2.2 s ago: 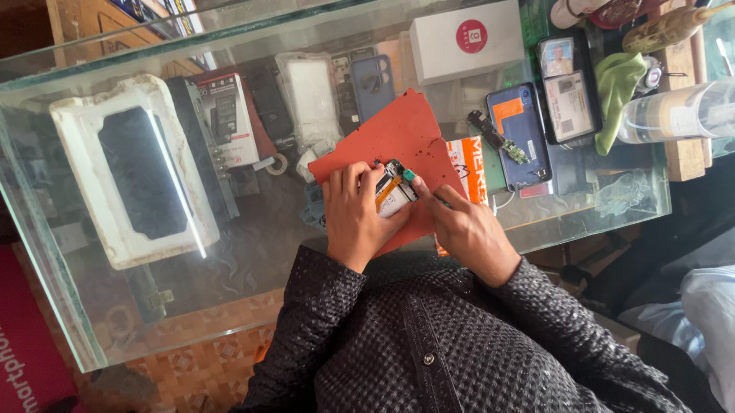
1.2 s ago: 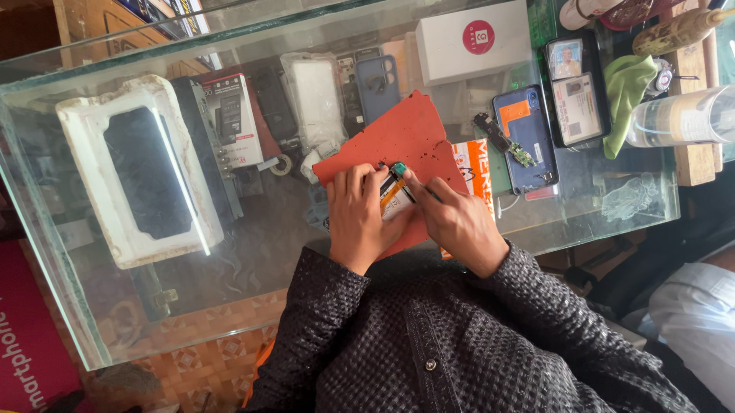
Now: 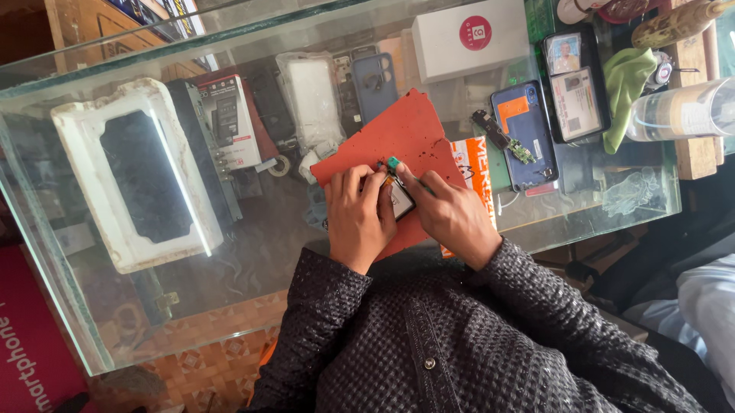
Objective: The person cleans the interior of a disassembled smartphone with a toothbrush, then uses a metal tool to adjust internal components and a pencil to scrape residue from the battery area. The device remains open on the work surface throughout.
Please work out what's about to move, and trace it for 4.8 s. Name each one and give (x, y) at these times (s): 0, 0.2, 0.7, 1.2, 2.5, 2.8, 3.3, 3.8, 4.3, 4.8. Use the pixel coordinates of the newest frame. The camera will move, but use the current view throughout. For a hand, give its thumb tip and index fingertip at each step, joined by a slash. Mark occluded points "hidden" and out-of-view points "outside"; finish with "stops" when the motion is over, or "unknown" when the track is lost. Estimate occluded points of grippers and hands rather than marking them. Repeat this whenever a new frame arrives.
green toothbrush: (395, 165) (413, 181) (431, 172) (422, 169) (407, 171) (418, 161) (416, 160) (421, 156) (422, 175) (444, 117)
left hand: (386, 188)/(383, 172) (387, 186)/(385, 170) (394, 188)/(384, 170) (418, 212)/(384, 170) stops
right hand: (424, 203)/(401, 166) (440, 217)/(418, 180) (458, 207)/(439, 172) (448, 198)/(429, 168) (440, 199)/(413, 169) (443, 190)/(423, 157) (445, 188)/(422, 157) (448, 183)/(428, 158) (450, 197)/(426, 173) (466, 162)/(454, 115)

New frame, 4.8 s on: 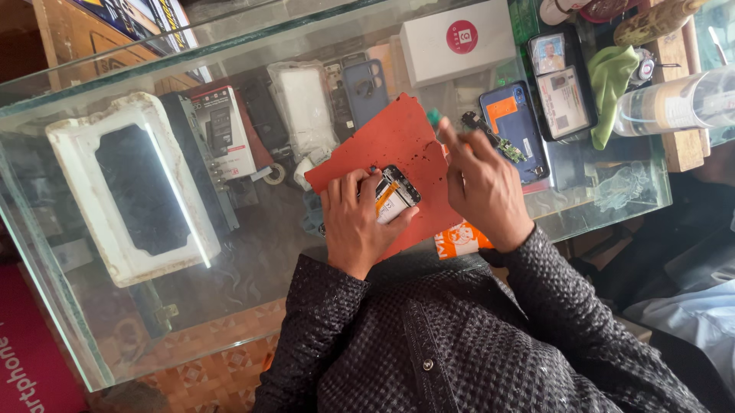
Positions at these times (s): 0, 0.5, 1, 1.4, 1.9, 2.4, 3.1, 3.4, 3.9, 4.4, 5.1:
opened black smartphone: (388, 200) (389, 200) (379, 211) (407, 247) (419, 259) (418, 257) (418, 260) (420, 261) (424, 267) (431, 271) (434, 274)
small green circuit board: (508, 150) (511, 152) (526, 161) (474, 173) (415, 210) (416, 207) (414, 212) (415, 215) (420, 225) (431, 238) (436, 250)
left hand: (414, 209)/(376, 178) (413, 207)/(376, 173) (407, 208)/(380, 177) (409, 223)/(400, 198) (416, 234)/(414, 205) (405, 226)/(411, 207) (406, 228)/(411, 213) (408, 231)/(414, 211) (411, 233)/(418, 220) (415, 242)/(413, 244) (422, 258)/(420, 248)
right hand: (459, 163)/(445, 118) (503, 146)/(509, 132) (518, 160)/(531, 155) (488, 183)/(487, 166) (433, 206)/(436, 199) (438, 205)/(443, 205) (432, 211)/(433, 206) (432, 210)/(435, 207) (435, 219)/(448, 218) (445, 241)/(444, 237) (446, 266)/(445, 245)

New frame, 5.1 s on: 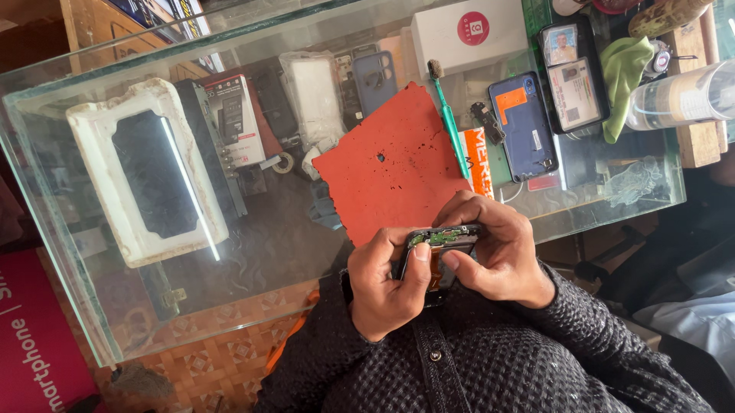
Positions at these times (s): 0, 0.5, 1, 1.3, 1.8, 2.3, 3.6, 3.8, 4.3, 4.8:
opened black smartphone: (436, 263) (438, 264) (437, 263) (438, 263) (439, 263) (440, 261) (404, 200) (403, 200) (406, 201) (412, 203)
small green circuit board: (439, 237) (442, 236) (439, 238) (440, 237) (440, 235) (441, 234) (396, 166) (395, 166) (399, 170) (406, 176)
left hand: (424, 246)/(423, 236) (429, 246)/(429, 234) (425, 246)/(423, 234) (425, 245)/(425, 233) (427, 246)/(425, 235) (427, 245)/(425, 235) (385, 177)/(386, 173) (386, 178)/(386, 174) (391, 181)/(390, 177) (398, 188)/(393, 179)
right hand: (449, 255)/(449, 234) (442, 245)/(450, 233) (456, 251)/(447, 231) (454, 247)/(448, 231) (452, 246)/(447, 232) (455, 243)/(449, 231) (413, 175)/(409, 161) (407, 173)/(405, 161) (409, 175)/(409, 163) (418, 185)/(415, 172)

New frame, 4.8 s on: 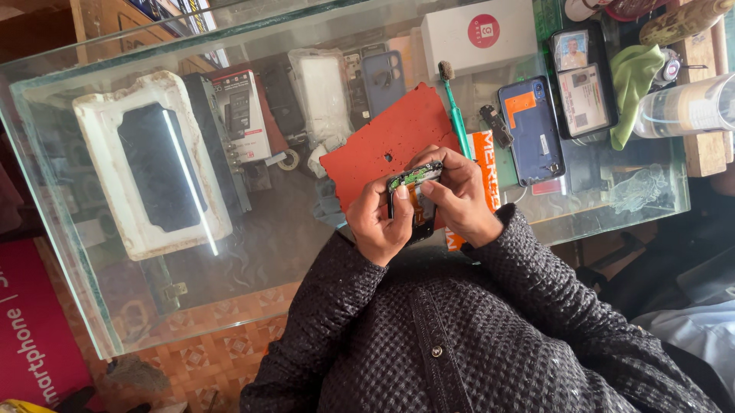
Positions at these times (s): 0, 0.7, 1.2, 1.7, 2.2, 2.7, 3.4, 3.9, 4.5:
opened black smartphone: (417, 204) (421, 206) (419, 204) (423, 206) (431, 204) (436, 199) (440, 199) (435, 216) (434, 216)
small green circuit board: (412, 177) (417, 181) (417, 177) (424, 177) (433, 181) (439, 190) (442, 192) (433, 176) (433, 171)
left hand: (404, 189)/(399, 179) (408, 194)/(403, 183) (400, 196)/(409, 176) (402, 193)/(411, 174) (414, 201)/(420, 175) (421, 209)/(426, 177) (425, 216)/(428, 182) (407, 209)/(415, 171) (407, 216)/(412, 162)
right hand: (423, 186)/(421, 173) (424, 188)/(421, 177) (422, 186)/(421, 166) (412, 188)/(423, 170) (419, 193)/(433, 175) (429, 205)/(440, 182) (431, 208)/(446, 185) (430, 188)/(435, 167) (428, 181)/(433, 167)

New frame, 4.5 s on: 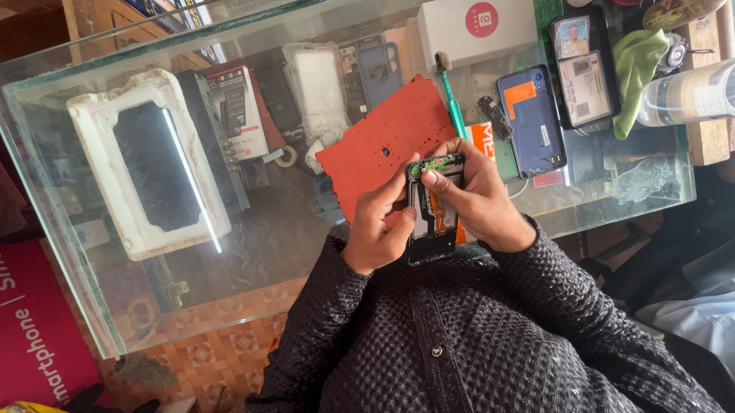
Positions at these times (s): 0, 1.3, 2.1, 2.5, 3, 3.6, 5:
opened black smartphone: (434, 211) (438, 211) (437, 215) (435, 217) (437, 222) (458, 222) (448, 226)
small green circuit board: (432, 165) (434, 162) (433, 167) (432, 173) (435, 174) (456, 159) (448, 174)
left hand: (407, 211)/(411, 156) (412, 222)/(417, 161) (412, 200)/(423, 173) (408, 190)/(415, 194) (405, 204)/(421, 184) (418, 236)/(420, 171) (419, 211)/(425, 177)
right hand: (427, 176)/(432, 161) (432, 172)/(437, 155) (429, 176)/(433, 162) (426, 182)/(434, 167) (429, 184)/(436, 169) (455, 164)/(456, 148) (457, 177)/(456, 162)

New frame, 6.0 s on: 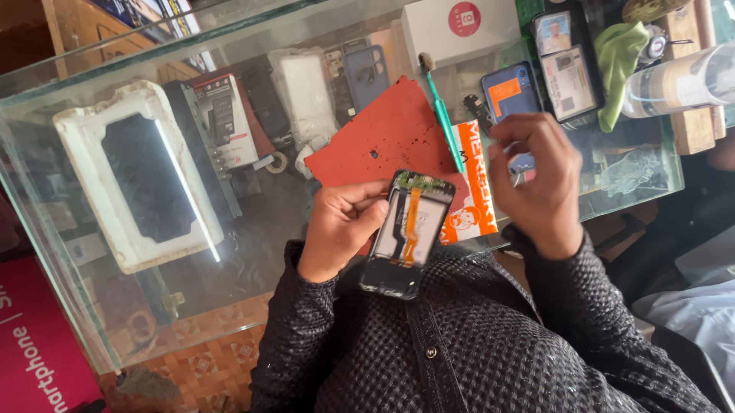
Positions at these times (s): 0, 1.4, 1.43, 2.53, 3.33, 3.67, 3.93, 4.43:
opened black smartphone: (407, 235) (393, 252) (392, 252) (410, 249) (416, 255) stops
small green circuit board: (421, 182) (413, 206) (412, 207) (428, 204) (435, 210) (435, 211) (434, 211) (442, 212)
thin metal tool: hidden hidden hidden hidden (509, 183) (511, 185) (494, 193) (490, 166)
left hand: (383, 205)/(398, 188) (374, 214)/(391, 202) (375, 214)/(392, 202) (391, 216)/(403, 200) (401, 222)/(414, 205) (401, 221)/(415, 203) (400, 220)/(415, 202) (405, 222)/(423, 208)
right hand: (495, 144)/(501, 134) outside outside unknown

